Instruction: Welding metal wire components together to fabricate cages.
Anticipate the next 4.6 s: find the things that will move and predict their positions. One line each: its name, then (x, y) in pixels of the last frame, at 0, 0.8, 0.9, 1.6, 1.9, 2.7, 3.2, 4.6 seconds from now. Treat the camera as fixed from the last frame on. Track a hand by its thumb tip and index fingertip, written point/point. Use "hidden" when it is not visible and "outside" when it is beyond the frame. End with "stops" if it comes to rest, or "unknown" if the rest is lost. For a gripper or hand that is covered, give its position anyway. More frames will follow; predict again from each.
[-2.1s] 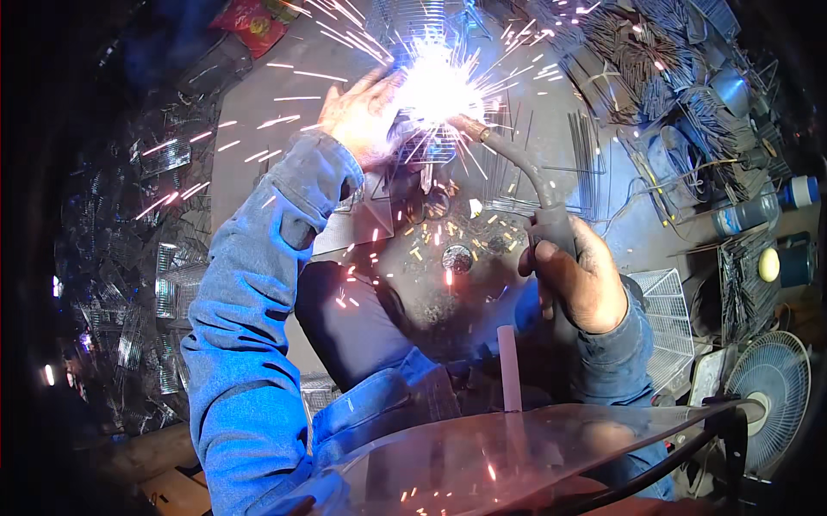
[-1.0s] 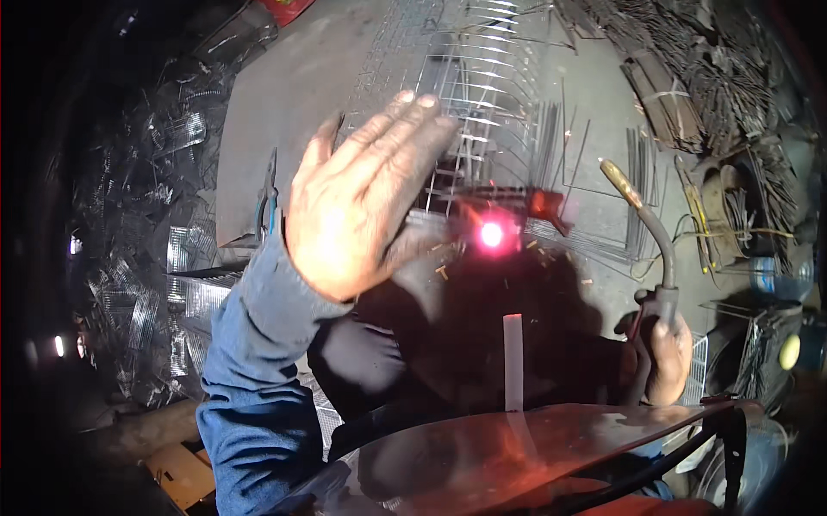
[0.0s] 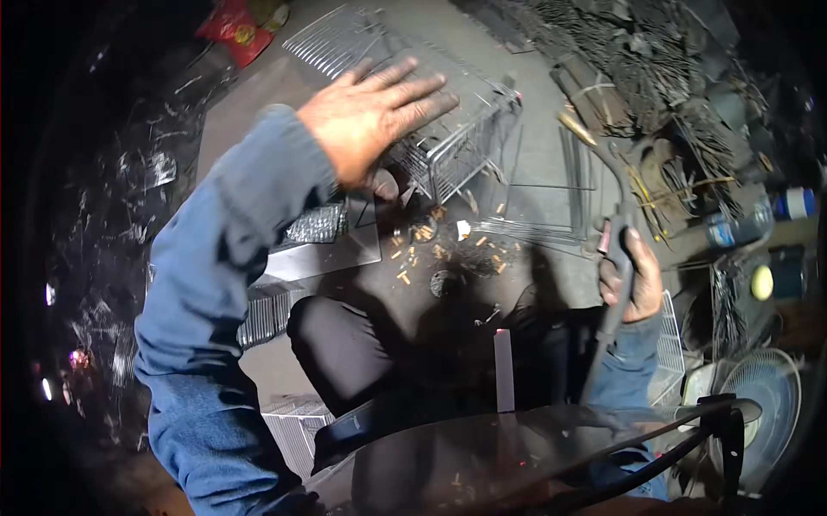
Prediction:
welding torch: (622, 222) (601, 191) (562, 201) (559, 189) (560, 189) (539, 180) (546, 192) (519, 239)
wire mesh cage: (407, 103) (374, 87) (374, 85) (363, 87) (369, 86) (383, 95) (387, 89) (463, 152)
left hand: (377, 188)/(453, 97) (490, 107)/(507, 65) (493, 105)/(506, 64) (494, 88)/(487, 65) (484, 87)/(479, 65) (457, 100)/(465, 35) (469, 95)/(471, 42) (434, 494)/(436, 459)
right hand: (637, 230)/(605, 223) (598, 195)/(578, 206) (565, 191)/(551, 207) (552, 202)/(536, 212) (549, 202)/(536, 214) (543, 184)/(520, 191) (556, 195)/(530, 198) (514, 258)/(512, 261)

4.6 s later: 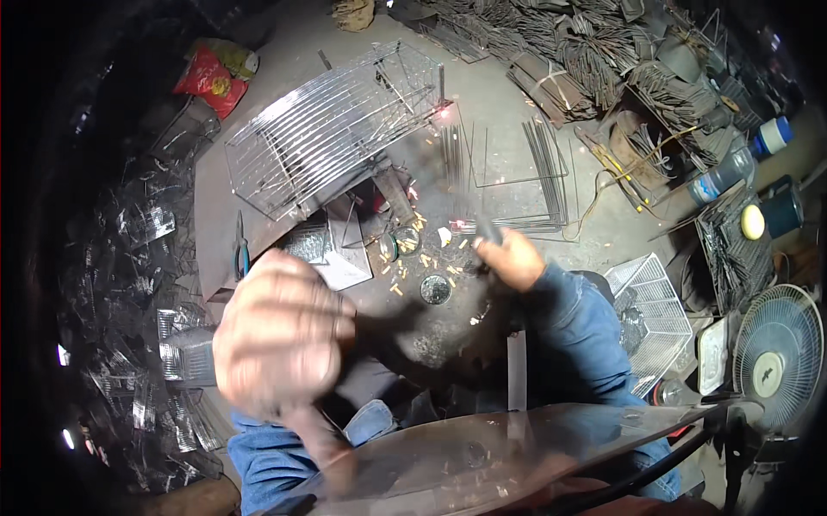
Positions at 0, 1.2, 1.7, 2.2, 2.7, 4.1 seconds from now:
welding torch: (483, 226) (456, 370) stops
wire mesh cage: (333, 132) (305, 130) (352, 129) (341, 144) (341, 144) (351, 124)
small wire grid panel: hidden (613, 325) (612, 313) (504, 204) (369, 237) (402, 180)
left hand: (359, 407)/(347, 355) (249, 174)/(236, 153) (383, 171)/(359, 143) (403, 243)/(398, 211) (319, 237)/(316, 215) (400, 182)/(380, 128)
right hand: (480, 243)/(481, 248) (588, 327)/(594, 327) (630, 330)/(638, 328) (565, 207)/(550, 181) (433, 219)/(438, 208) (433, 181)/(442, 180)

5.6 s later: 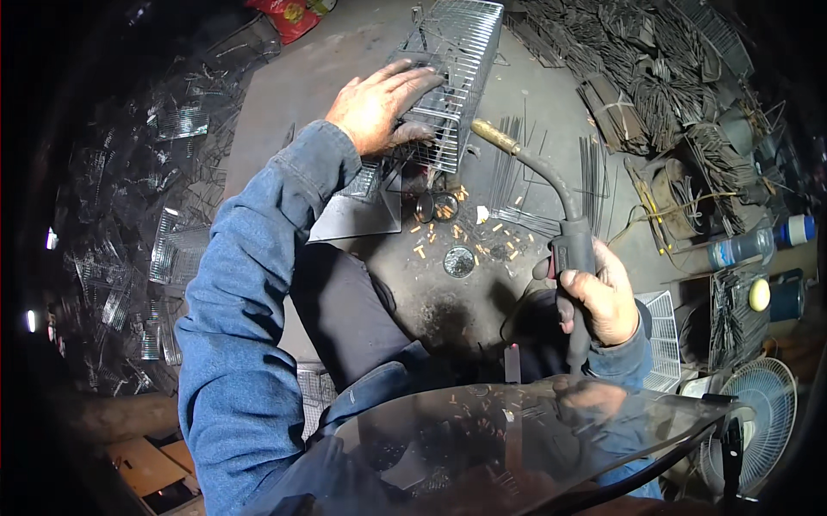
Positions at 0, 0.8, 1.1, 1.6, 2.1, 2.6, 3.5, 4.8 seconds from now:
welding torch: (575, 235) (557, 229) (559, 223) (528, 248) (527, 249) (518, 252) (603, 164) (603, 176)
wire mesh cage: (446, 80) (451, 81) (440, 88) (445, 98) (445, 101) (444, 102) (462, 58) (449, 56)
small wire grid panel: (429, 139) (433, 141) (429, 144) (427, 145) (424, 146) (424, 143) (549, 81) (546, 74)
left hand: (427, 137)/(438, 79) (426, 139)/(434, 79) (420, 132)/(432, 76) (418, 135)/(432, 76) (416, 135)/(429, 76) (414, 133)/(429, 74) (519, 86)/(572, 59) (513, 81)/(525, 67)
right hand: (572, 275)/(561, 248) (553, 272)/(542, 247) (556, 264)/(544, 248) (529, 275)/(516, 273) (530, 277)/(516, 264) (513, 295)/(511, 267) (589, 187)/(589, 181) (582, 199)/(589, 187)

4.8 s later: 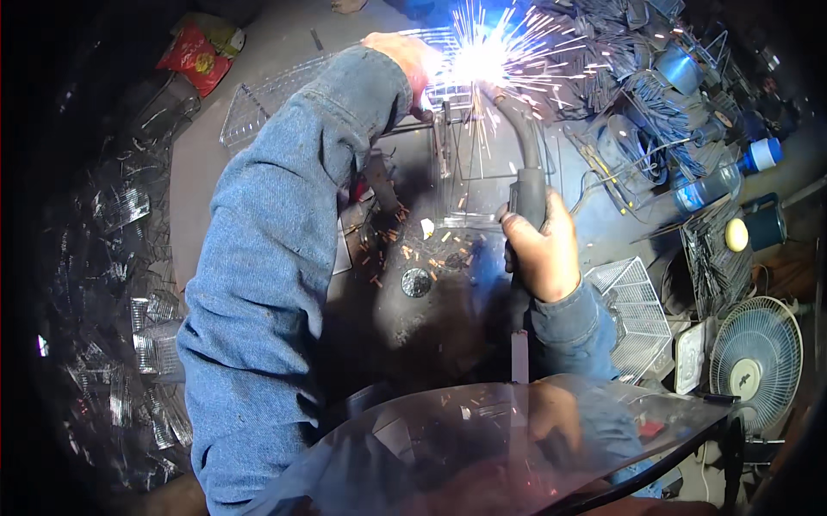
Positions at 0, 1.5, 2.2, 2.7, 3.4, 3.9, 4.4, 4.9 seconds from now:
welding torch: (531, 179) (542, 201) (532, 233) (482, 217) hidden hidden (439, 340) (437, 360)
wire mesh cage: (336, 90) (338, 94) (341, 103) outside hidden hidden hidden hidden
small wire grid panel: (446, 77) (437, 76) (457, 71) outside hidden hidden hidden hidden
left hand: (410, 97)/(421, 76) (414, 99)/(425, 49) (416, 122)/(421, 77) outside (107, 362)/(90, 361) (216, 376)/(205, 365) (202, 375)/(201, 373) (117, 377)/(108, 369)
right hand: (511, 215)/(517, 197) (516, 230)/(514, 223) (532, 236)/(528, 223) (486, 216)/(481, 210) (521, 197)/(516, 194) (544, 279)/(540, 278) (471, 337)/(470, 321) (460, 362)/(470, 344)

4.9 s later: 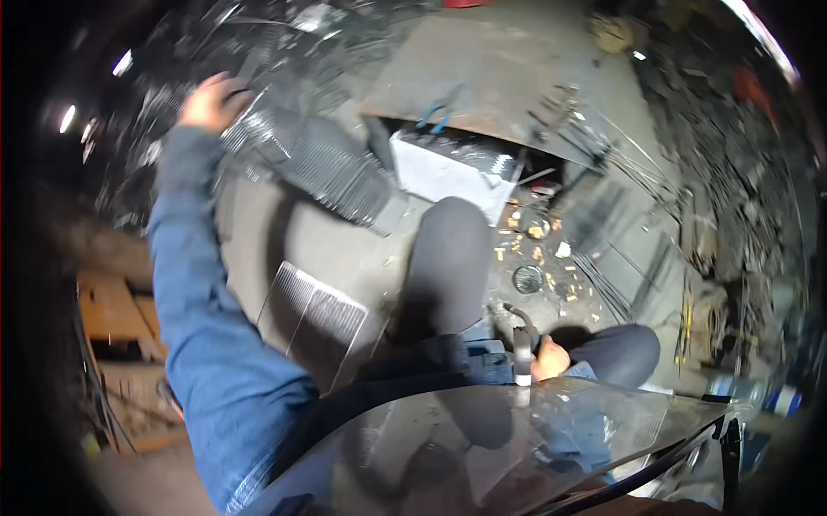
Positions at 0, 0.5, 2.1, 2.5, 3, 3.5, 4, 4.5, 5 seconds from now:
welding torch: (531, 335) (516, 349) (516, 349) (516, 349) (516, 349) (516, 349) (516, 349) (516, 349) (548, 344)
wire mesh cage: (297, 155) (628, 98) (629, 133) (687, 131) (687, 127) (651, 117) (625, 115) (638, 128) (630, 133)
small wire grid panel: hidden hidden hidden hidden (348, 334) (313, 339) (483, 246) (619, 180) (609, 183)
left hand: (233, 105)/(229, 92) (506, 24)/(510, 27) (335, 295)/(336, 301) (357, 335)/(342, 329) (346, 336)/(333, 331) (304, 332)/(307, 331) (457, 205)/(464, 181) (634, 195)/(653, 142) (620, 193)/(644, 147)
right hand: (526, 354)/(541, 348) (737, 209)/(712, 197) (642, 203)/(650, 198) (678, 199)/(697, 199) (691, 205)/(709, 208) (675, 195)/(691, 194) (559, 263)/(556, 237) (634, 206)/(634, 214) (623, 206)/(625, 209)

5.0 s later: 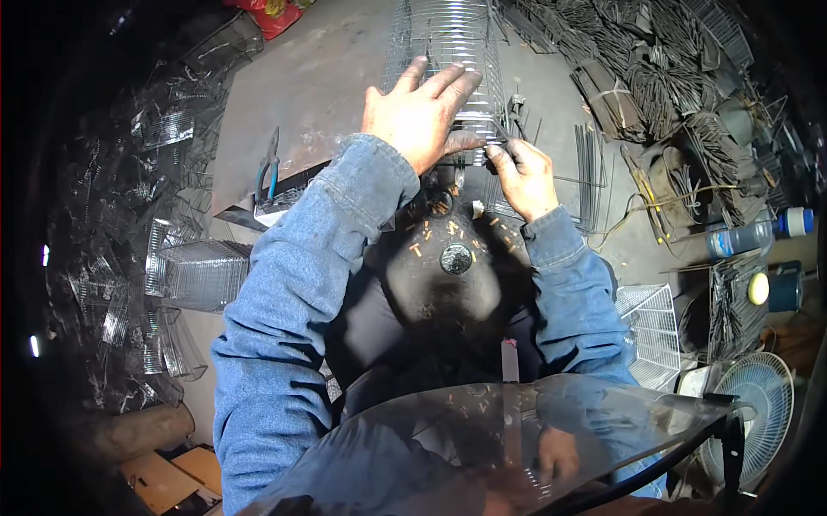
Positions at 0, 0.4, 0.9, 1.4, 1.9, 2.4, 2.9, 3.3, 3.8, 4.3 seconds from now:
welding torch: (490, 343) (511, 332) (546, 312) (576, 241) (573, 235) (566, 238) (573, 236) (576, 248) (576, 246) (617, 226)
left hand: (474, 145)/(474, 75) (466, 144)/(466, 76) (468, 138)/(469, 72) (456, 141)/(458, 71) (453, 138)/(455, 72) (455, 140)/(448, 75) (458, 141)/(456, 71) (459, 142)/(454, 72) (455, 141)/(444, 70) (475, 148)/(475, 68)
right hand: (494, 153)/(501, 152) (455, 280)/(470, 272) (562, 352)/(554, 288) (565, 277)/(560, 258) (559, 279)/(552, 246) (554, 280)/(549, 261) (569, 265)/(560, 254) (569, 276)/(558, 264) (566, 275)/(554, 259) (607, 250)/(590, 236)

